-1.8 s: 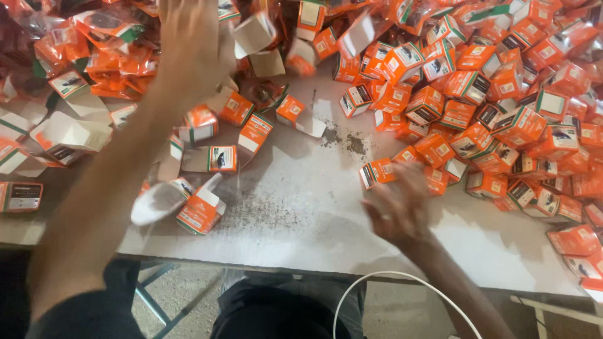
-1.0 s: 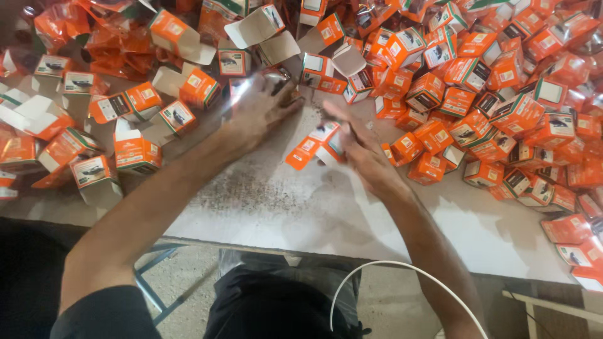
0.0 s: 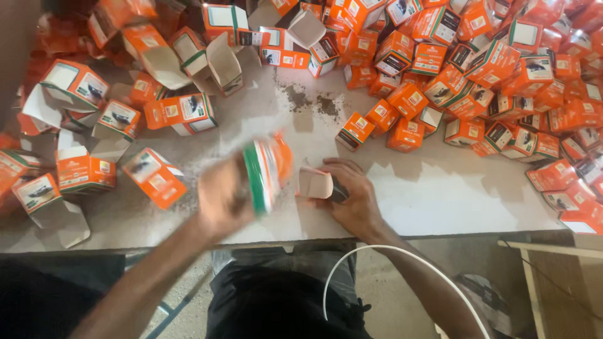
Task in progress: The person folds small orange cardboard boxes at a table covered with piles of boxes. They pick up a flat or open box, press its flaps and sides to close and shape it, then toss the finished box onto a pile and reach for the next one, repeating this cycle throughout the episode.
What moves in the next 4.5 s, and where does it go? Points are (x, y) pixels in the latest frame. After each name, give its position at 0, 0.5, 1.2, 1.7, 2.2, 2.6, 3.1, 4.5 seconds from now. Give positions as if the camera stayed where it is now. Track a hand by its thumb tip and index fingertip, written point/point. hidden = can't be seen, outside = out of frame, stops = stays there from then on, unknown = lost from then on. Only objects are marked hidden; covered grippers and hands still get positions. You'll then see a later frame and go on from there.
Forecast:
small orange cardboard box: (318, 185) (314, 190) (301, 189) (307, 196) (309, 198) (307, 199) (455, 167) (455, 167)
orange and green plastic packet: (266, 172) (302, 195) (294, 190) hidden hidden hidden hidden hidden
left hand: (268, 183)/(262, 159) (299, 214)/(309, 196) (302, 191)/(304, 176) (301, 198)/(308, 181) (301, 214)/(302, 200) (303, 225)/(303, 212) (204, 153)/(210, 108) (90, 40)/(31, 5)
right hand: (310, 202)/(318, 170) (306, 213)/(309, 182) (306, 212)/(310, 183) (307, 211)/(315, 197) (309, 212)/(327, 188) (307, 212)/(316, 194) (318, 167)/(360, 131) (293, 193)/(309, 161)

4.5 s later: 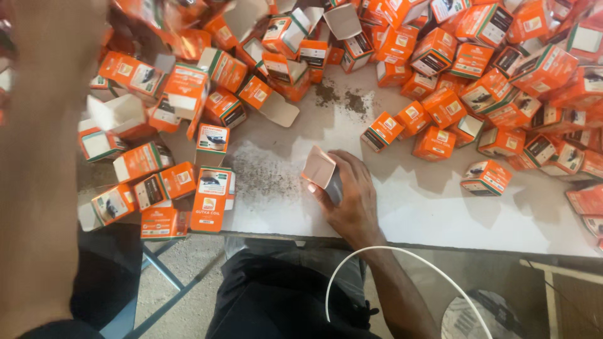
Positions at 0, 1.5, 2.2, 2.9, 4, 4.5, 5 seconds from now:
small orange cardboard box: (323, 174) (325, 181) (325, 185) (333, 190) (405, 95) stops
small orange cardboard box: hidden hidden hidden hidden hidden (322, 172) (338, 183)
left hand: (129, 19)/outside (317, 180)/(320, 171) (326, 189)/(325, 183) (320, 212)/(328, 190) (292, 112)/(302, 83) (216, 61)/(215, 40) (159, 28)/(158, 12)
right hand: (311, 187)/(330, 156) (323, 205)/(329, 175) (323, 206)/(334, 188) (328, 209)/(346, 191) (362, 156)/(429, 123) (310, 192)/(330, 140) (328, 205)/(350, 155)

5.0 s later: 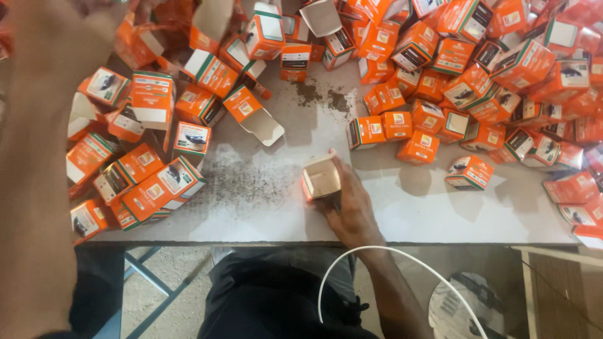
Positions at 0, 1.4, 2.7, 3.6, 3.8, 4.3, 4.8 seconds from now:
small orange cardboard box: (322, 182) (309, 182) (315, 187) (441, 98) stops
small orange cardboard box: hidden hidden hidden (315, 170) (312, 171) (325, 182) (322, 178)
orange and green plastic packet: hidden hidden hidden hidden hidden (289, 188) (303, 183)
left hand: (120, 22)/(118, 4) (314, 179)/(312, 166) (311, 219)/(309, 198) (106, 49)/(105, 46) (77, 35)/(73, 30) (275, 187)/(259, 190) (296, 214)/(313, 175)
right hand: (313, 204)/(334, 153) (315, 202)/(320, 172) (320, 202)/(327, 171) (304, 185)/(320, 148) (301, 186)/(316, 149) (304, 199)/(316, 165) (311, 200)/(318, 163)

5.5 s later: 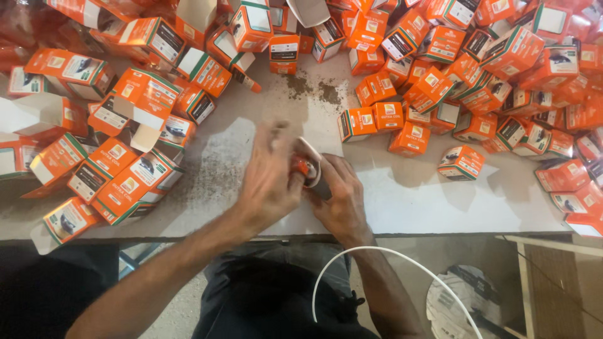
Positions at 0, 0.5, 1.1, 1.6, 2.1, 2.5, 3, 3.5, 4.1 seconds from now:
small orange cardboard box: (312, 170) (300, 164) (302, 169) (309, 171) (302, 171) (406, 79) stops
small orange cardboard box: hidden hidden hidden hidden hidden hidden (293, 157) (297, 171) (306, 174)
left hand: (295, 172)/(293, 140) (301, 165)/(300, 153) (303, 165)/(300, 160) (298, 187)/(301, 168) (292, 195)/(292, 174) (237, 86)/(209, 28) unknown
right hand: (302, 191)/(310, 151) (302, 187)/(307, 156) (301, 187)/(318, 159) (303, 186)/(324, 156) (305, 189)/(315, 153) (295, 159)/(343, 107) (285, 178)/(305, 137) (288, 190)/(307, 155) (296, 191)/(299, 156)

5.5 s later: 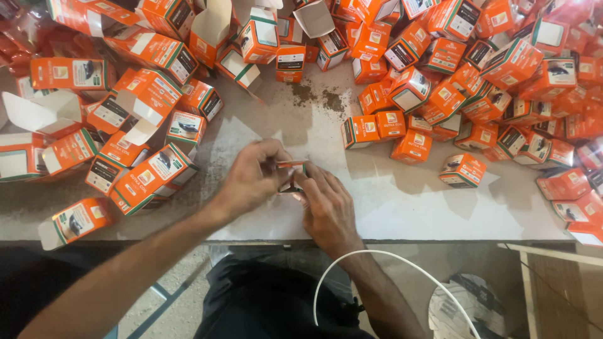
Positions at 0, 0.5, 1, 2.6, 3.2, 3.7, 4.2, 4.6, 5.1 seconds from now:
small orange cardboard box: (293, 176) (298, 176) (296, 180) (474, 61) stops
small orange cardboard box: hidden hidden hidden (325, 175) (315, 182) (304, 177) (300, 177) (297, 178) (303, 186)
left hand: (292, 174)/(289, 166) (287, 193)/(290, 178) (277, 197)/(278, 192) (151, 28)/(131, 2) (288, 204)/(299, 183) (291, 178)/(289, 156) (298, 179)/(291, 165) (280, 178)/(290, 169) (295, 198)/(300, 178)
right hand: (304, 196)/(299, 172) (294, 192)/(312, 160) (294, 193)/(305, 162) (312, 194)/(327, 160) (303, 198)/(303, 165) (299, 202)/(306, 166) (300, 197)/(318, 162) (301, 195)/(302, 166) (301, 194)/(317, 175)

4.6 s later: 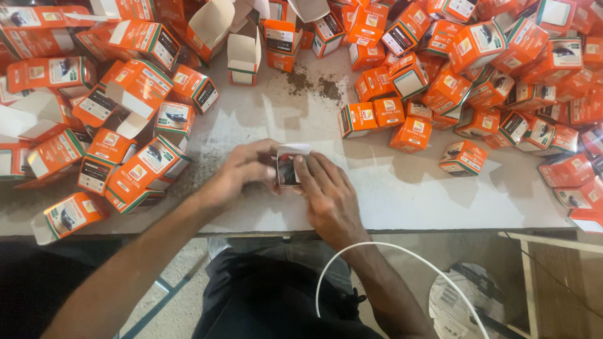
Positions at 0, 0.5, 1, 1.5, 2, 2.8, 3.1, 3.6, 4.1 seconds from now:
small orange cardboard box: (292, 169) (298, 174) (303, 175) (413, 77) stops
small orange cardboard box: hidden hidden hidden hidden (351, 82) (320, 130) (317, 147) (302, 67) (352, 82)
left hand: (277, 170)/(287, 160) (293, 190)/(297, 170) (286, 195)/(283, 187) (236, 78)/(226, 46) (173, 51)/outside (265, 188)/(261, 157) (288, 186)/(276, 159) (282, 187)/(270, 159) (268, 200)/(259, 188)
right hand: (299, 187)/(299, 157) (299, 187)/(315, 167) (299, 187)/(315, 159) (312, 133)/(384, 78) (258, 141)/(270, 69) (330, 139)/(324, 97) (316, 168)/(319, 143) (331, 115)/(315, 75) (303, 174)/(289, 133)

